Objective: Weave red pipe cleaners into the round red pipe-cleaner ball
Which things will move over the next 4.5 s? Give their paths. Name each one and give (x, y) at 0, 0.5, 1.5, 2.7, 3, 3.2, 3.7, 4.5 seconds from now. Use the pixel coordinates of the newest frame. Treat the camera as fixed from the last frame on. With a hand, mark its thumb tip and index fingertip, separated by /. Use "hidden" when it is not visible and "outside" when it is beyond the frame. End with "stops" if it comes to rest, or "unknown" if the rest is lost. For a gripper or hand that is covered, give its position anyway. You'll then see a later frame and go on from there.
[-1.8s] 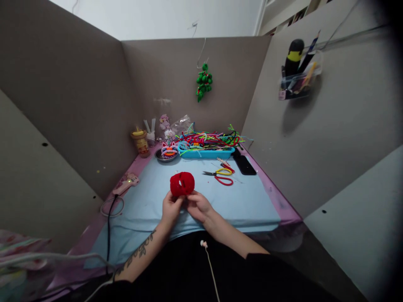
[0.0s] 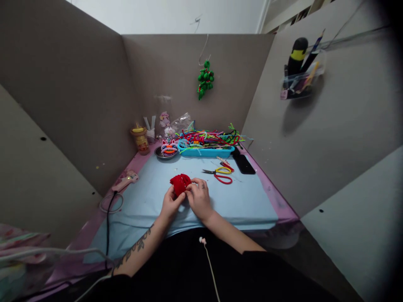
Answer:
left hand: (186, 193)/(183, 184) (174, 183)/(178, 178) (180, 190)/(176, 178) (182, 189)/(183, 189) (182, 190)/(184, 190) stops

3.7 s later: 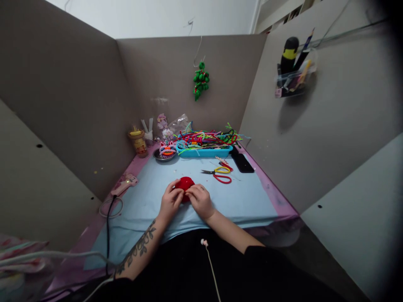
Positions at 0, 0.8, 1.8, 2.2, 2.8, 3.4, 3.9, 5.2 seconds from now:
red pipe-cleaner ball: (184, 187) (184, 188) (184, 185) (184, 186) (179, 186) (177, 189) (177, 187) (178, 186)
left hand: (182, 192)/(184, 192) (182, 193)/(185, 194) (184, 193)/(186, 195) (185, 195)/(187, 195) (177, 185)/(167, 179) (174, 187)/(164, 179) (179, 190)/(164, 178) (184, 191)/(164, 180)

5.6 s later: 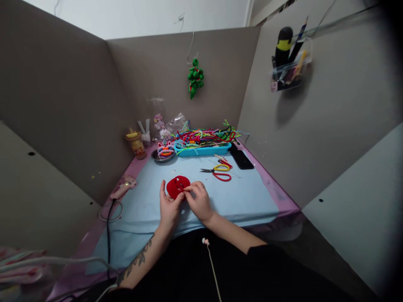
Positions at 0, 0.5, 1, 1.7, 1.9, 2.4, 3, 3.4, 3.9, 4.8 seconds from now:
left hand: (184, 191)/(164, 181) (185, 193)/(164, 181) (182, 193)/(165, 177) (186, 194)/(175, 174) (187, 195)/(179, 173) (181, 186)/(166, 173) (180, 187)/(171, 179) (182, 189)/(166, 177) (186, 196)/(172, 179) (182, 201)/(170, 177)
right hand: (187, 191)/(184, 191) (191, 186)/(187, 186) (189, 191)/(183, 191) (187, 193)/(185, 194) (188, 192)/(186, 194) (187, 188)/(186, 191) (184, 192)/(184, 195) (183, 196)/(184, 199) (191, 183)/(187, 183) (200, 175)/(197, 178)

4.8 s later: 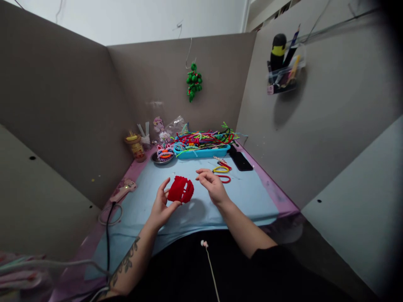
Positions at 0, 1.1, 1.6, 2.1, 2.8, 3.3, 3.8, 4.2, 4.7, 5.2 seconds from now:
red pipe-cleaner ball: (181, 190) (177, 189) (177, 190) (174, 193) (175, 190) (175, 188) (173, 187) (172, 188) (175, 190) (175, 189)
left hand: (182, 203)/(170, 180) (175, 189)/(173, 180) (174, 188)/(174, 181) unknown
right hand: (199, 177)/(197, 180) (187, 190)/(187, 194) (187, 192)/(185, 197) (184, 194)/(187, 190) (182, 191)/(184, 180) (182, 191)/(186, 182) (182, 191)/(181, 191) (183, 191)/(181, 193) stops

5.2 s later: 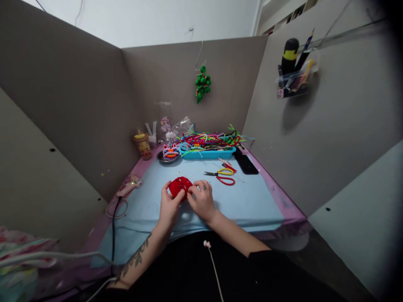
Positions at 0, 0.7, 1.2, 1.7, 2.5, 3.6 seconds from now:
left hand: (184, 189)/(171, 182) (178, 186)/(162, 179) (180, 187)/(163, 179) (181, 186)/(166, 177) (186, 190)/(169, 181) (178, 186)/(166, 179)
right hand: (189, 192)/(188, 192) (186, 193)/(182, 191) (183, 194)/(180, 188) (184, 191)/(185, 187) (183, 184)/(184, 181) (188, 188)/(191, 188)

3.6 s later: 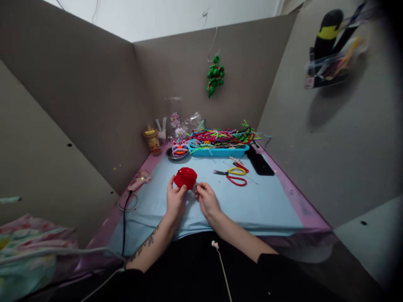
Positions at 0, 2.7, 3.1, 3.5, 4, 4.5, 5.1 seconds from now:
red pipe-cleaner ball: (185, 179) (188, 185) (192, 185) (193, 186) (192, 184) (194, 183) (196, 185)
left hand: (187, 184)/(175, 176) (184, 183)/(182, 177) (187, 184)/(186, 179) (189, 183)/(188, 180) (190, 183)/(188, 179) (197, 197)/(184, 175) (190, 187)/(192, 191)
right hand: (197, 186)/(199, 186) (201, 189)/(200, 185) (197, 187)/(198, 191) (198, 186)/(196, 184) (197, 187)/(195, 183) (203, 186)/(202, 176) (200, 195)/(203, 173)

